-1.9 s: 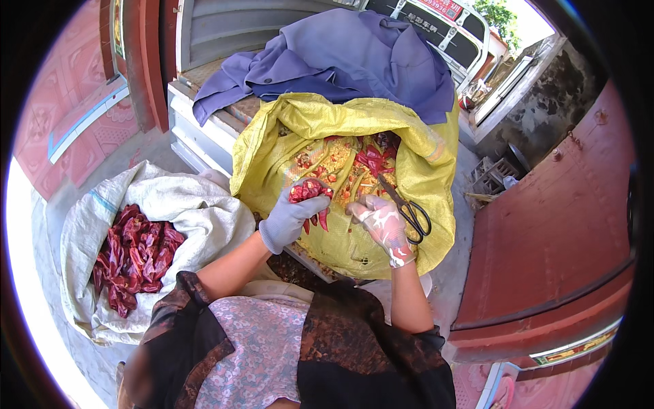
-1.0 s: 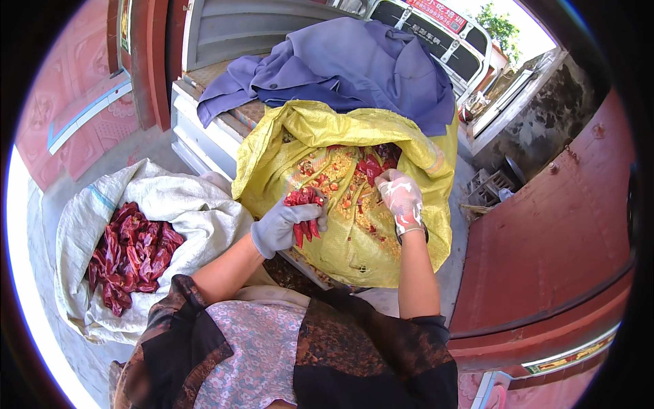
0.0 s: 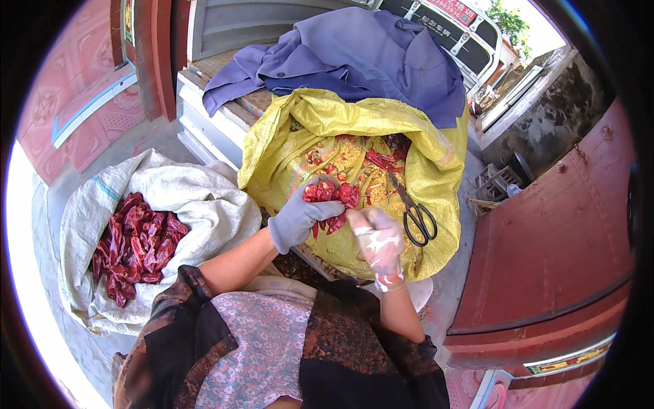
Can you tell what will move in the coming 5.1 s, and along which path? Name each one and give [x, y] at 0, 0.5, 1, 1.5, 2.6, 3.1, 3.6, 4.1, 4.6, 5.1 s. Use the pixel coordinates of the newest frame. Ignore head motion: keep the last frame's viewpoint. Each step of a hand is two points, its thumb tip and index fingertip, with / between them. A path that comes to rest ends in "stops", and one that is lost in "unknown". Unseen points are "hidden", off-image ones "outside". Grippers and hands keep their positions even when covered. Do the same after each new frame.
bunch of dried red chilies: [327, 199] [328, 213] [333, 212] [329, 211] [318, 206] [324, 200] [334, 203] [330, 213] stops
dried red chili: [381, 161] [381, 161] [381, 161] [381, 161] [377, 159] [367, 184] [351, 207] hidden hidden hidden
left hand: [345, 207]/[340, 186] [346, 225]/[353, 221] [352, 227]/[351, 223] [347, 219]/[346, 224] [334, 213]/[332, 219] [339, 198]/[352, 189] [345, 206]/[356, 193] [350, 229]/[351, 226] [349, 231]/[350, 227] [345, 221]/[344, 204]
right hand: [354, 214]/[362, 216] [351, 217]/[350, 207] [359, 200]/[355, 198] [355, 207]/[356, 199] [390, 165]/[389, 159] [378, 205]/[381, 200] [359, 213]/[368, 210] [352, 208]/[354, 201] [362, 200]/[357, 202] [352, 201]/[347, 216]

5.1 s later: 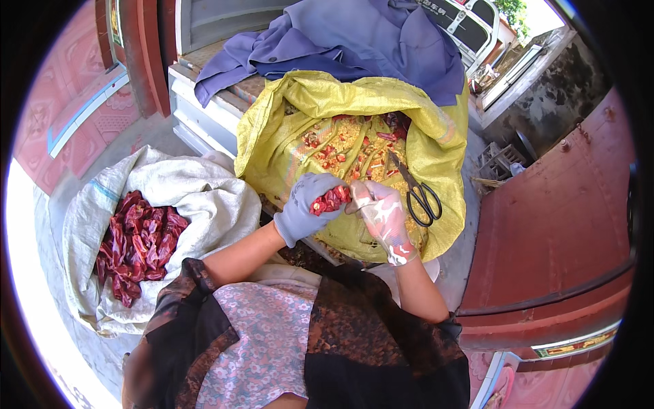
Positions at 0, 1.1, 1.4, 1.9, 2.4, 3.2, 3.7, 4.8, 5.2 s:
yellow woven sack: [352, 158] [352, 158] [352, 158] [352, 158] [352, 159] [350, 164] [361, 162] [400, 117] [402, 88]
bunch of dried red chilies: [330, 200] [327, 191] [309, 189] [149, 230] hidden hidden hidden hidden hidden
left hand: [344, 204]/[342, 187] [345, 201]/[348, 203] [324, 194]/[321, 201] [154, 248]/[139, 224] [161, 223]/[155, 182] [132, 247]/[118, 227] [273, 153]/[270, 96] [409, 32]/[421, 29] [446, 37]/[455, 31]
right hand: [351, 183]/[347, 200] [376, 178]/[365, 189] [362, 179]/[352, 182] [400, 119]/[394, 122] [407, 97]/[417, 93] [419, 129]/[422, 128] [429, 110]/[433, 101] [384, 107]/[384, 104] [417, 92]/[425, 91]

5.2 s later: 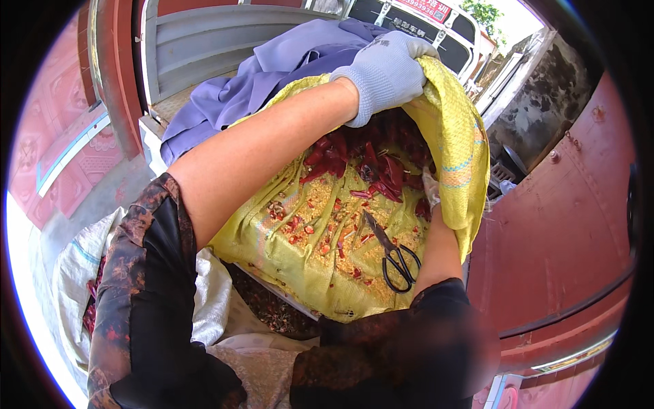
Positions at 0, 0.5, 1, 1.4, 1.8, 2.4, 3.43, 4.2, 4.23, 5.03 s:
yellow woven sack: [353, 202] [346, 198] [322, 181] [311, 162] [293, 166] [292, 165] [322, 211] [331, 222] [330, 222] [324, 225]
left hand: [428, 79]/[439, 69] [413, 73]/[428, 62] [391, 56]/[412, 47] [393, 72]/[406, 57] [367, 74]/[392, 52] [355, 80]/[384, 68] [325, 92]/[332, 77] [281, 156]/[294, 136] [278, 155]/[291, 136] [283, 180]/[284, 155]
right hand: [400, 135]/[409, 132] [410, 157]/[418, 152] [347, 123]/[356, 112] [304, 117]/[313, 104] [322, 122]/[329, 105] [313, 118]/[321, 101] [364, 160]/[369, 129] [390, 177]/[385, 173] [385, 182]/[380, 175] [381, 213]/[379, 191]

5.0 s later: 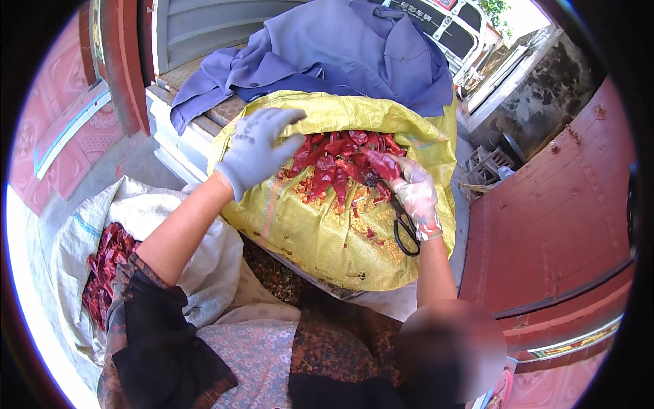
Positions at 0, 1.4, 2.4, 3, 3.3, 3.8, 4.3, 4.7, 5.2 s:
small bunch of dried red chilies: [382, 166] [334, 203] [322, 224] [293, 234] [284, 230] [278, 207] [304, 228] stops
dried red chili: hidden hidden [325, 173] [325, 173] [324, 176] [326, 206] [308, 249] hidden hidden
left hand: [299, 138]/[300, 115] [355, 223]/[348, 192] [330, 241]/[336, 236] [307, 239]/[312, 236] [300, 234]/[305, 236] [299, 209]/[309, 196] [322, 232]/[322, 213] [320, 241]/[329, 230] [319, 239]/[326, 236]
right hand: [391, 177]/[389, 155] [347, 195]/[342, 181] [342, 209]/[330, 207] [349, 203]/[353, 197] [320, 163]/[339, 152] [330, 189]/[339, 173] [326, 223]/[323, 215] [397, 219]/[401, 207] [420, 233]/[423, 225]

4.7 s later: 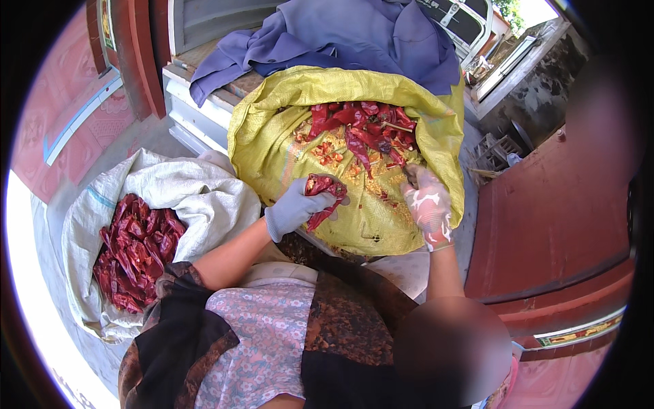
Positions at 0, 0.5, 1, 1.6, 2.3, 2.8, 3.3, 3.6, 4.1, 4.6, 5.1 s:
black-handled scissors: [410, 177] [413, 186] [423, 202] [394, 217] [380, 218] [368, 230] [325, 230] [340, 226] [334, 215] [303, 229] [283, 246]
small bunch of dried red chilies: [324, 194] [322, 191] [312, 184] [317, 188] [312, 188] [304, 191] [293, 176] [284, 183] [288, 170] [300, 176] [301, 174]
left hand: [335, 198]/[343, 190] [333, 198]/[340, 196] [319, 186]/[330, 187] [325, 188]/[334, 195] [325, 193]/[324, 207] [310, 197]/[318, 206] [296, 186]/[290, 200] [295, 186]/[293, 199] [297, 181]/[294, 198] [311, 188]/[310, 202] [308, 201]/[306, 199]
right hand: [407, 184]/[410, 173] [428, 201]/[431, 194] [413, 215]/[427, 214] [391, 241]/[411, 221] [377, 240]/[405, 227] [361, 246]/[380, 245] [351, 246]/[325, 267] [343, 244]/[349, 239] [334, 219]/[347, 206] [341, 238]/[359, 219] [356, 265]/[377, 236]

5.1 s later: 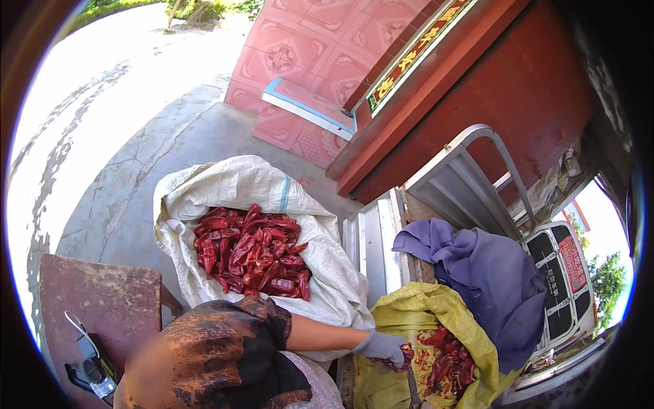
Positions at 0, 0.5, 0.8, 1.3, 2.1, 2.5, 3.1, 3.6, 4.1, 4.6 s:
black-handled scissors: [413, 392] [412, 408] outside outside [411, 406] [401, 393] [404, 399] [394, 393] [396, 397] [406, 398]
small bunch of dried red chilies: [403, 356] [406, 339] [406, 342] [402, 348] [407, 347] stops
left hand: [388, 372]/[388, 370] [405, 348]/[399, 353] [399, 353]/[399, 355] [390, 357]/[394, 359] [403, 360]/[401, 355] [410, 345]/[396, 353] [403, 354]/[396, 357] [406, 347]/[397, 356] [407, 349]/[411, 358] [410, 348]/[404, 351]
right hand: outside outside outside outside outside [423, 405]/outside [416, 406]/outside outside/[364, 400] outside/[375, 401] [378, 407]/[404, 405]

